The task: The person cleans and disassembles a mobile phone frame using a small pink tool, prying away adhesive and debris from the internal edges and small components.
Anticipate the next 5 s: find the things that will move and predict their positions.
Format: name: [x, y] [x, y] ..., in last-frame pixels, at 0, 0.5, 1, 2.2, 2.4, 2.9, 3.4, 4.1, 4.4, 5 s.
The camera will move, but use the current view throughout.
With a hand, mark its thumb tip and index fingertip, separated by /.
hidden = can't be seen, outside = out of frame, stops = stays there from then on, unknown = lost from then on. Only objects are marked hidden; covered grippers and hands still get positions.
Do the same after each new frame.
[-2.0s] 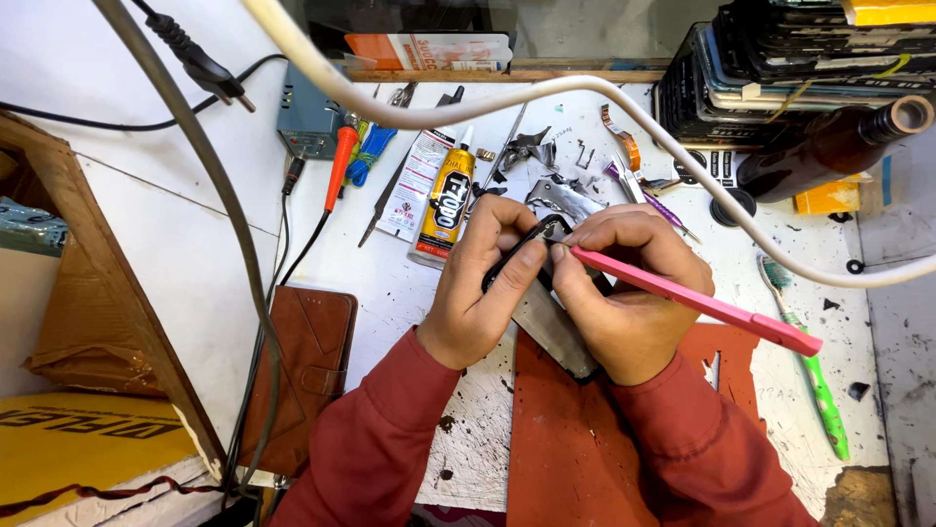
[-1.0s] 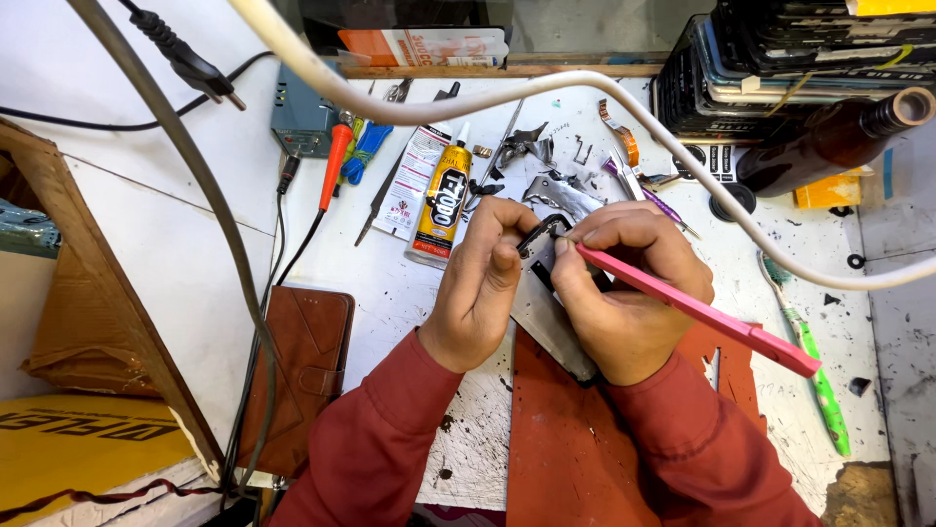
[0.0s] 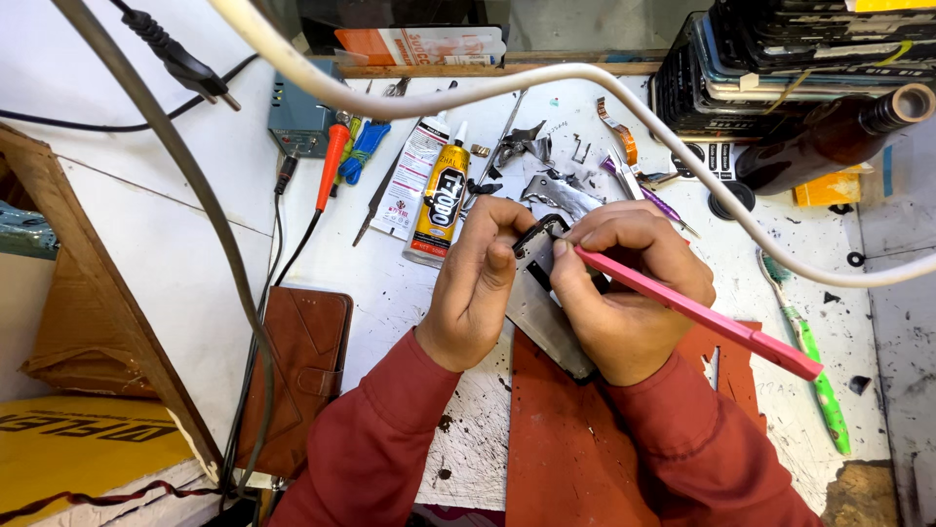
pink craft knife: [693, 307] [693, 316] [688, 316] [689, 318] [687, 313] [687, 319] [688, 306] [653, 271] [655, 270] [628, 274]
black and silver phone frame: [557, 303] [556, 304] [557, 304] [558, 303] [559, 302] [559, 302] [552, 298] [557, 296] [537, 295] [556, 272]
left hand: [501, 246]/[530, 230] [498, 248]/[527, 230] [500, 249]/[531, 230] [506, 247]/[534, 228] [505, 248]/[533, 229] [510, 248]/[534, 229] [524, 244]/[514, 188] [446, 189]/[461, 188] [455, 195]/[446, 170] [521, 253]/[527, 207]
right hand: [566, 241]/[591, 245] [567, 249]/[593, 249] [570, 237]/[596, 243] [567, 237]/[597, 242] [570, 234]/[600, 243] [569, 237]/[599, 242] [564, 242]/[591, 250] [552, 233]/[574, 232] [538, 234]/[557, 231] [520, 250]/[535, 238]

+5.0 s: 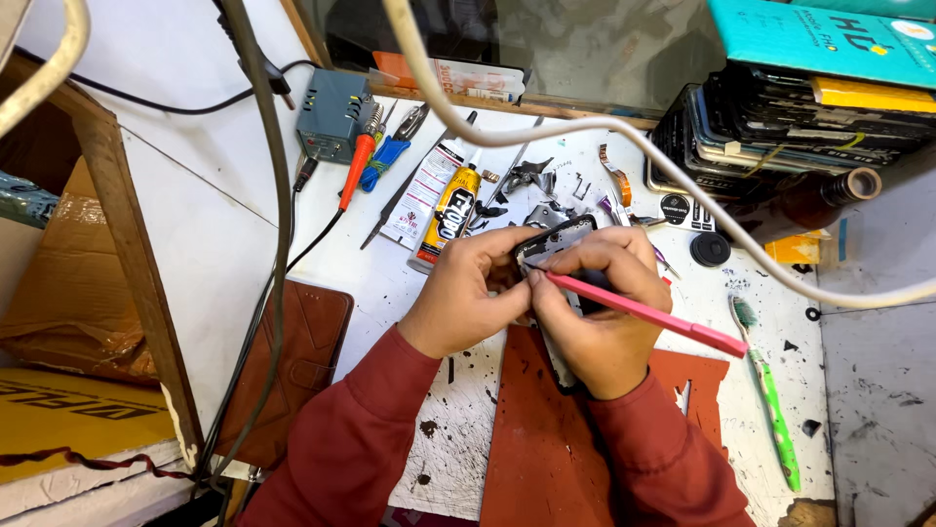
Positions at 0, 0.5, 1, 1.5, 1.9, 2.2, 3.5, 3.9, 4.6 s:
pink craft knife: [642, 310] [651, 321] [656, 323] [657, 332] [668, 336] [664, 341] [603, 265] [606, 271] [681, 332]
black and silver phone frame: [572, 302] [571, 306] [573, 307] [574, 308] [578, 310] [580, 312] [580, 261] [581, 268] [568, 320]
left hand: [539, 280]/[548, 240] [542, 290]/[552, 239] [542, 290]/[555, 242] [545, 291]/[558, 244] [547, 295]/[560, 247] [550, 296]/[563, 248] [554, 293]/[561, 245] [562, 300]/[568, 252] [544, 301]/[562, 251]
right hand: [544, 277]/[560, 267] [546, 273]/[564, 273] [548, 277]/[566, 277] [549, 279]/[569, 280] [555, 276]/[577, 280] [556, 279]/[578, 282] [567, 242]/[577, 240] [575, 246]/[585, 245] [566, 285]/[588, 287]

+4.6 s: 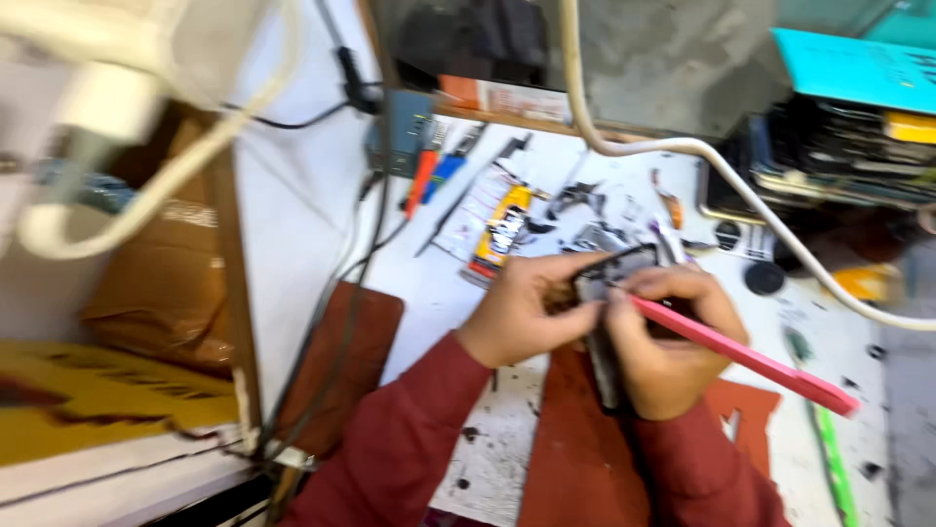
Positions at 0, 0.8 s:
pink craft knife: [739, 351] [679, 301]
left hand: [597, 311]/[618, 264] [595, 267]/[603, 258]
right hand: [622, 297]/[644, 300] [607, 264]/[622, 266]

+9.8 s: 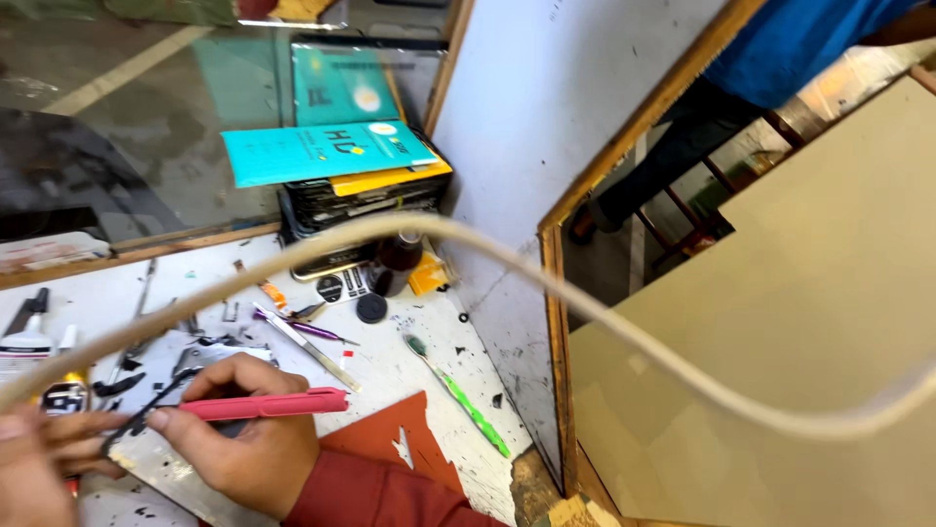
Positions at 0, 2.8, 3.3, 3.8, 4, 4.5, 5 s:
pink craft knife: [259, 405] hidden hidden hidden [308, 402] [275, 419] [268, 417]
black and silver phone frame: hidden [164, 403] [162, 421] [217, 406] [244, 484] [213, 495] [205, 501]
left hand: [133, 408]/[127, 389] [135, 440]/[151, 418] [132, 444]/[146, 432] [177, 432]/[192, 408] [190, 432]/[188, 439] [147, 457]/[163, 428] [121, 440]/[143, 427]

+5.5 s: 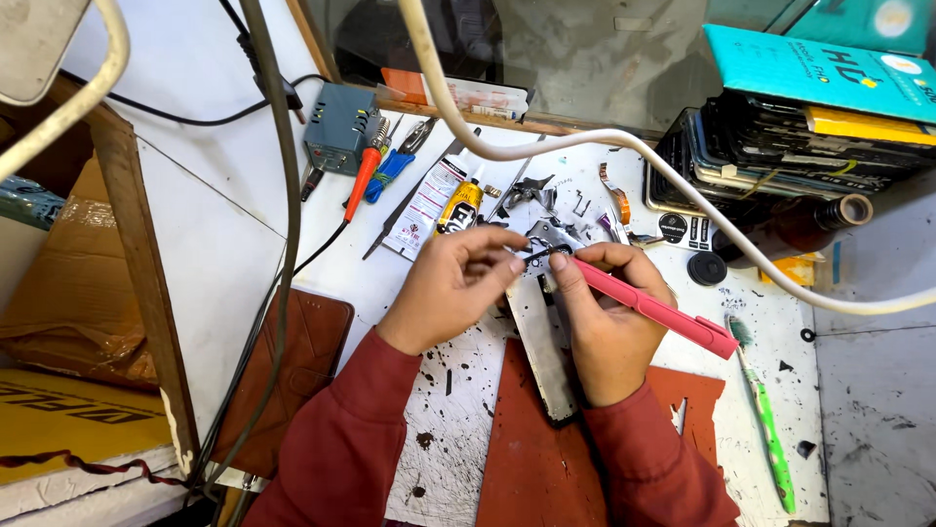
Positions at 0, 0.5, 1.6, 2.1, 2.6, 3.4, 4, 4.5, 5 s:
pink craft knife: [652, 306] [642, 310] [631, 313] [651, 310] [633, 299] [623, 251] [611, 228] [643, 315] [633, 281]
black and silver phone frame: [551, 337] [551, 340] [538, 338] [553, 337] [547, 344] [570, 289] [522, 281] [523, 298] [499, 297]
left hand: [517, 262]/[524, 245] [520, 266]/[526, 258] [481, 222]/[486, 240] [491, 235]/[493, 223] [528, 275]/[531, 253] [496, 213]/[500, 238] [496, 245]/[492, 209] [529, 264]/[523, 218] [492, 250]/[492, 219]
right hand: [558, 258]/[576, 260] [550, 266]/[568, 264] [542, 269]/[560, 267] [562, 257]/[579, 260] [563, 265]/[580, 269] [590, 242]/[607, 242] [590, 245]/[598, 241] [604, 269]/[620, 264] [613, 262]/[605, 247]

